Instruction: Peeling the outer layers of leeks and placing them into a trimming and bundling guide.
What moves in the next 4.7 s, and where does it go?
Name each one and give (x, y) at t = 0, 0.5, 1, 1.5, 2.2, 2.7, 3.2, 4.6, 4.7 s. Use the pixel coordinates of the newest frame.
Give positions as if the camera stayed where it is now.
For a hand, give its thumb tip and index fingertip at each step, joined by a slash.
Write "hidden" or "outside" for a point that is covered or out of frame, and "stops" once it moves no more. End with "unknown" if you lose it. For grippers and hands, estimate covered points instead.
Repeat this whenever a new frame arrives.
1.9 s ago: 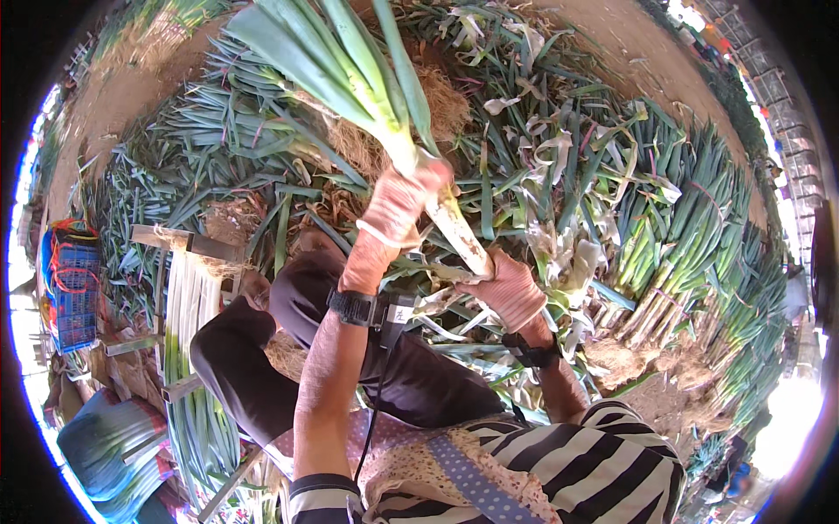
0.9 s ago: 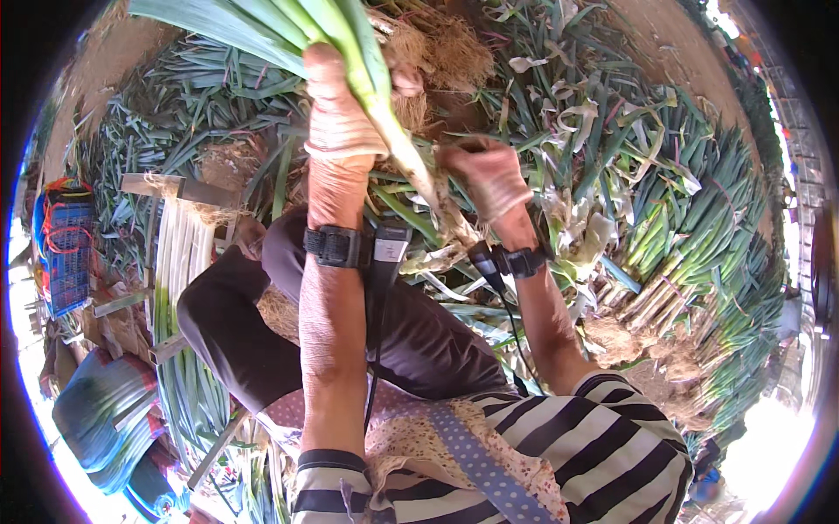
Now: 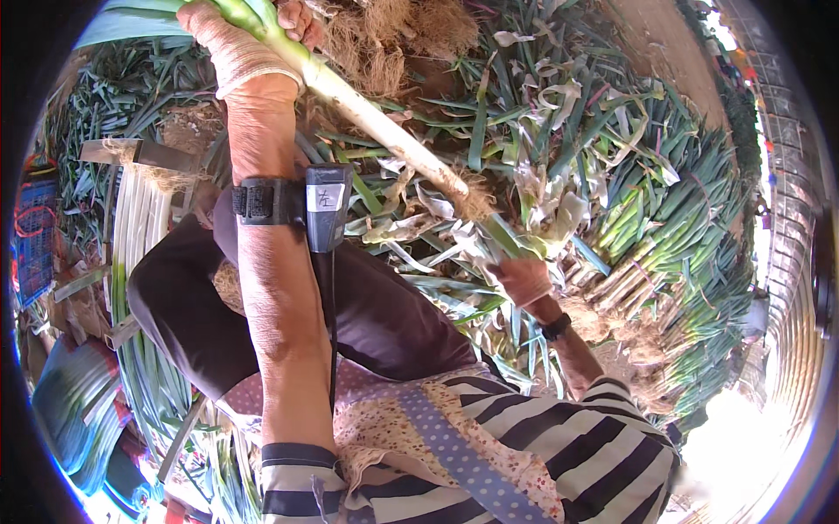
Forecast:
leek with green leaves and white stalk: (312, 68) (357, 56) (380, 45) (358, 43) (384, 55) (393, 60) (370, 58) (384, 43) (383, 43)
left hand: (189, 18)/outside (248, 3)/outside outside outside outside (378, 10)/outside outside outside outside
right hand: (496, 276)/(509, 279) (439, 174)/(463, 126) (401, 138)/(441, 95) (360, 85)/(365, 3) (445, 193)/(468, 106) (439, 168)/(463, 151) (491, 223)/(512, 186) (492, 239)/(504, 237) (499, 240)/(510, 239)

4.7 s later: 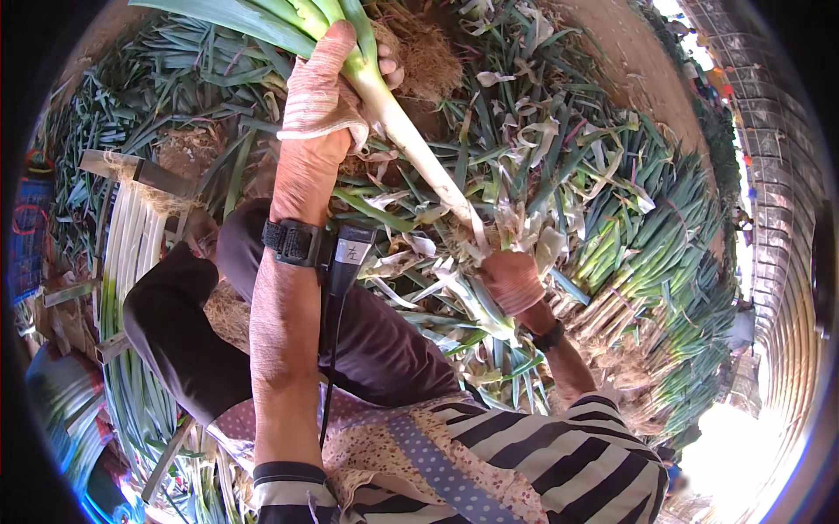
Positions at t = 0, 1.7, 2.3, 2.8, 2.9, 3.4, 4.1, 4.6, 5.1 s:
leek with green leaves and white stalk: (371, 89) (320, 82) (314, 102) (306, 63) (308, 87) (335, 99) (337, 103) (331, 105) (325, 116)
left hand: (347, 29)/(359, 28) (286, 33)/(301, 40) (203, 70)/(298, 54) (261, 52)/(341, 33) (212, 54)/(313, 19) (265, 56)/(332, 49) (299, 54)/(349, 63) (304, 39)/(351, 52) (258, 39)/(341, 51)
right hand: (476, 275)/(486, 274) (429, 236)/(414, 223) (449, 221)/(478, 182) (444, 186)/(473, 160) (435, 193)/(468, 165) (376, 102)/(404, 77) (369, 103)/(387, 78) (388, 139)/(393, 113) (402, 204)/(407, 186)

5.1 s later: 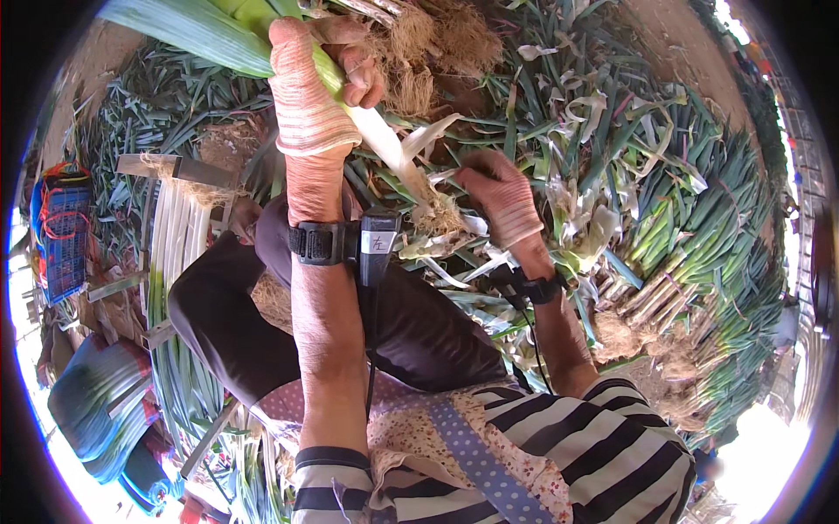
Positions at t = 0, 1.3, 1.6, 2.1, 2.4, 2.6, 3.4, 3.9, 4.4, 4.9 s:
leek with green leaves and white stalk: (349, 102) (357, 96) (353, 105) (351, 106) (344, 104) (340, 107) (346, 95) (322, 105) (332, 106) (339, 90)
left hand: (263, 38)/(357, 36) (243, 53)/(343, 63) (236, 50)/(345, 65) (230, 38)/(335, 54) (235, 37)/(322, 54) (228, 35)/(299, 57) (299, 14)/(311, 32) (256, 34)/(294, 49) (246, 30)/(283, 42) (284, 16)/(335, 18)
right hand: (446, 184)/(451, 165) (438, 160)/(442, 135) (436, 168)/(433, 165) (484, 210)/(493, 185) (428, 233)/(450, 213) (476, 249)/(488, 253) (456, 240)/(463, 236) (514, 221)/(508, 194) (521, 283)/(520, 261) (445, 232)/(470, 184)

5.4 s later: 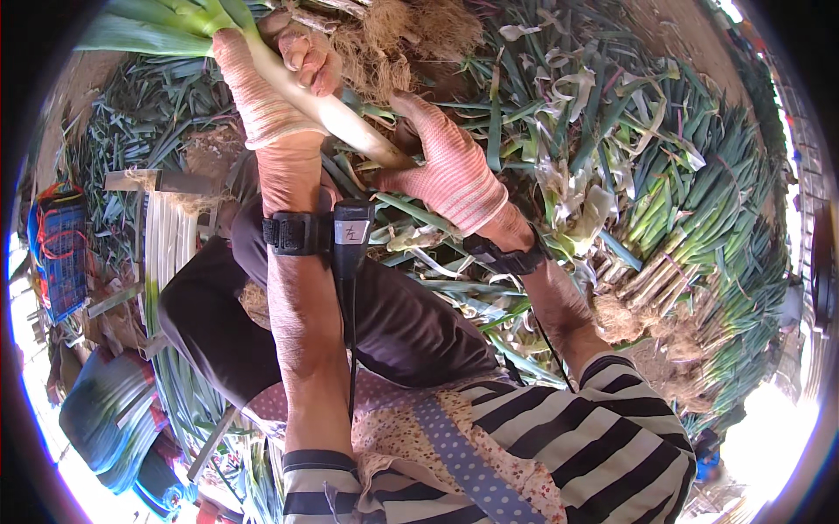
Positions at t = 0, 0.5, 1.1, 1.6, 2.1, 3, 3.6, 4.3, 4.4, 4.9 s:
leek with green leaves and white stalk: (295, 89) (297, 85) (305, 97) (291, 104) (299, 80) (309, 69) (293, 65) (266, 77) (268, 77) (271, 93)
left hand: (220, 32)/(294, 13) (222, 32)/(300, 12) (217, 30)/(290, 13) (195, 56)/(265, 28) (215, 43)/(299, 23) (239, 55)/(319, 23) (218, 52)/(330, 17) (175, 86)/(277, 40) (176, 92)/(277, 43) (172, 81)/(268, 31)
right hand: (384, 185)/(396, 98) (383, 174)/(398, 101) (484, 216)/(478, 171) (490, 210)/(520, 159) (382, 168)/(385, 101) (426, 97)/(423, 81) (380, 109)/(407, 70) (397, 174)/(409, 123) (380, 175)/(391, 123) (477, 217)/(495, 215)

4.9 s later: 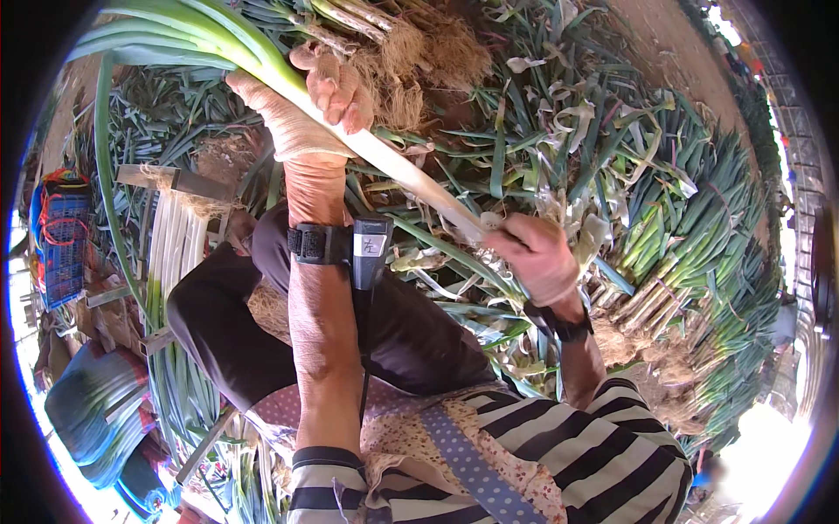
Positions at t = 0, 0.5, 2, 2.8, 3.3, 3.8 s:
leek with green leaves and white stalk: (315, 107) (325, 107) (338, 122) (329, 127) (317, 116) (326, 120)
left hand: (223, 79)/(315, 49) (303, 57)/(309, 66) (268, 57)/(311, 46) (223, 78)/(299, 60) (264, 73)/(307, 73) (270, 69)/(315, 70)
right hand: (487, 238)/(503, 237) (476, 203)/(515, 143) (504, 210)/(511, 177) (462, 240)/(490, 192) (443, 154)/(482, 139) (494, 145)/(491, 122)

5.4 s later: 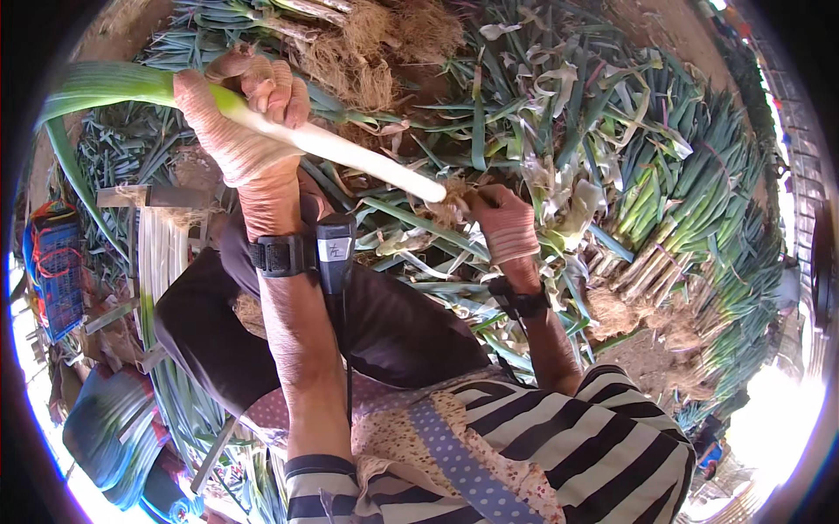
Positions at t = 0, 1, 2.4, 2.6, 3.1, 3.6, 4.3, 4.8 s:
leek with green leaves and white stalk: (269, 126) (273, 112) (256, 109) (253, 109) (265, 115) (285, 117) (296, 126) (269, 109)
left hand: (165, 95)/(247, 64) (180, 98)/(263, 60) (148, 110)/(238, 70) (149, 113)/(238, 72) (158, 93)/(243, 61) (177, 77)/(244, 58) (212, 73)/(259, 71) (181, 83)/(256, 58)
right hand: (474, 198)/(478, 192) (392, 132)/(409, 123) (392, 226)/(396, 147) (391, 231)/(392, 153) (428, 200)/(434, 139) (488, 211)/(501, 139) (432, 214)/(420, 170) (443, 161)/(466, 120)

